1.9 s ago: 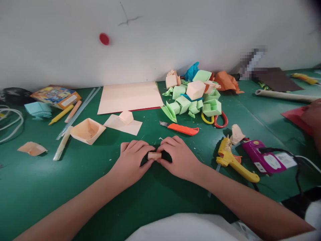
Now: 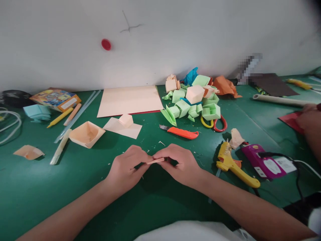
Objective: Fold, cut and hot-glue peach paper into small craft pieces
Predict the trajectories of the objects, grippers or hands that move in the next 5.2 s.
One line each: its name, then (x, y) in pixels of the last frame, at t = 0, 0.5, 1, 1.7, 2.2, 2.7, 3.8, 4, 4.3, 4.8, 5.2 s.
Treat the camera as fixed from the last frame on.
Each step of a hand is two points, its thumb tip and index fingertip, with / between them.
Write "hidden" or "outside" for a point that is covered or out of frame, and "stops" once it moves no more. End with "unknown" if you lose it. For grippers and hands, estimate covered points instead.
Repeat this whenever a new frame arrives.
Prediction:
small folded peach paper strip: (155, 161) (155, 166) (154, 167) (156, 169) (156, 163) (156, 166) (158, 167) (158, 167) (156, 160) stops
left hand: (151, 160)/(154, 161) (154, 164)/(154, 167) (154, 167)/(153, 170) (155, 168)/(155, 172) (149, 160)/(153, 166) (155, 165)/(155, 170) (157, 172)/(161, 158) (156, 168)/(159, 160) (154, 164)/(154, 156) (154, 164)/(154, 156) (153, 160)/(154, 154)
right hand: (158, 159)/(154, 159) (161, 160)/(156, 165) (156, 166)/(155, 169) (157, 171)/(160, 174) (158, 166)/(158, 168) (158, 167)/(159, 172) (160, 165)/(166, 178) (159, 163)/(164, 173) (172, 153)/(166, 146) (237, 172)/(239, 154) (234, 171)/(232, 156)

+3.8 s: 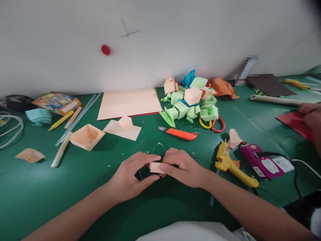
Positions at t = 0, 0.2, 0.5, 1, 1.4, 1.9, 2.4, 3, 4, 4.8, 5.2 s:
small folded peach paper strip: (157, 168) (158, 168) (156, 162) (155, 161) (156, 160) (153, 162) stops
yellow hot glue gun: (228, 161) (228, 161) (228, 161) (228, 161) (227, 160) (220, 155) (176, 149) (177, 148) (174, 154) stops
left hand: (156, 173)/(160, 159) (155, 169)/(158, 161) (153, 165)/(154, 158) (153, 165)/(154, 158) (153, 161)/(154, 155) (148, 163)/(153, 157) (144, 159)/(150, 156) (145, 157)/(150, 155) (147, 156)/(151, 155) (146, 157)/(151, 156) (145, 158)/(151, 156)
right hand: (159, 166)/(165, 179) (158, 164)/(163, 174) (171, 154)/(165, 147) (235, 172)/(237, 155) (233, 172)/(231, 156) (223, 167)/(207, 155) (187, 160)/(170, 157) (185, 155)/(173, 166) (179, 166)/(172, 169) (178, 167)/(174, 171) (177, 167)/(175, 172)

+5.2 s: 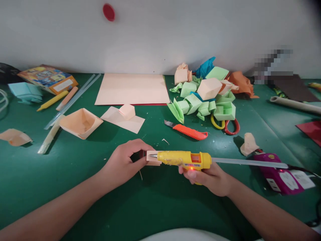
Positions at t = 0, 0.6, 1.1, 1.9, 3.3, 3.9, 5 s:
right hand: (187, 172)/(181, 176) (187, 172)/(183, 178) (187, 171)/(186, 182) (187, 172)/(188, 183) (188, 171)/(190, 183) (188, 170)/(191, 183) (190, 170)/(194, 184)

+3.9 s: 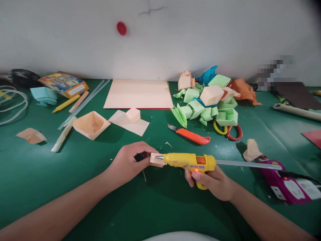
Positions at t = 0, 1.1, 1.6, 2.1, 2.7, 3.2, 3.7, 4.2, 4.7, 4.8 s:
right hand: (191, 172)/(194, 186) (192, 172)/(197, 186) (192, 171)/(197, 187) (191, 171)/(198, 189) (194, 172)/(199, 187) (194, 172)/(191, 180) (194, 173)/(187, 178) (195, 173)/(188, 178) (193, 173)/(193, 181) (194, 173)/(197, 183)

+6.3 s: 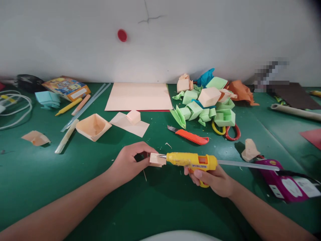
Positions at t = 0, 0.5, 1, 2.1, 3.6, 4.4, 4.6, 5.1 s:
right hand: (194, 172)/(186, 176) (194, 171)/(192, 181) (194, 171)/(195, 183) (196, 169)/(204, 186) (200, 169)/(192, 173) (199, 169)/(197, 178) (198, 170)/(198, 179) (198, 172)/(205, 184)

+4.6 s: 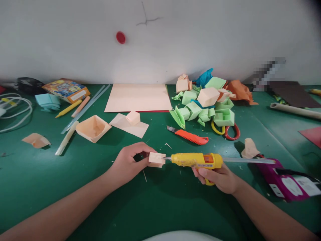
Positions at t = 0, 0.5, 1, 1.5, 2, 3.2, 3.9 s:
yellow hot glue gun: (199, 161) (199, 162) (199, 161) (199, 161) (200, 161) (199, 170) (201, 164)
right hand: (198, 170)/(198, 179) (198, 172)/(205, 184) (199, 169)/(205, 183) (199, 168)/(206, 183) (200, 169)/(203, 181) (198, 184)/(196, 185) (198, 173)/(187, 170)

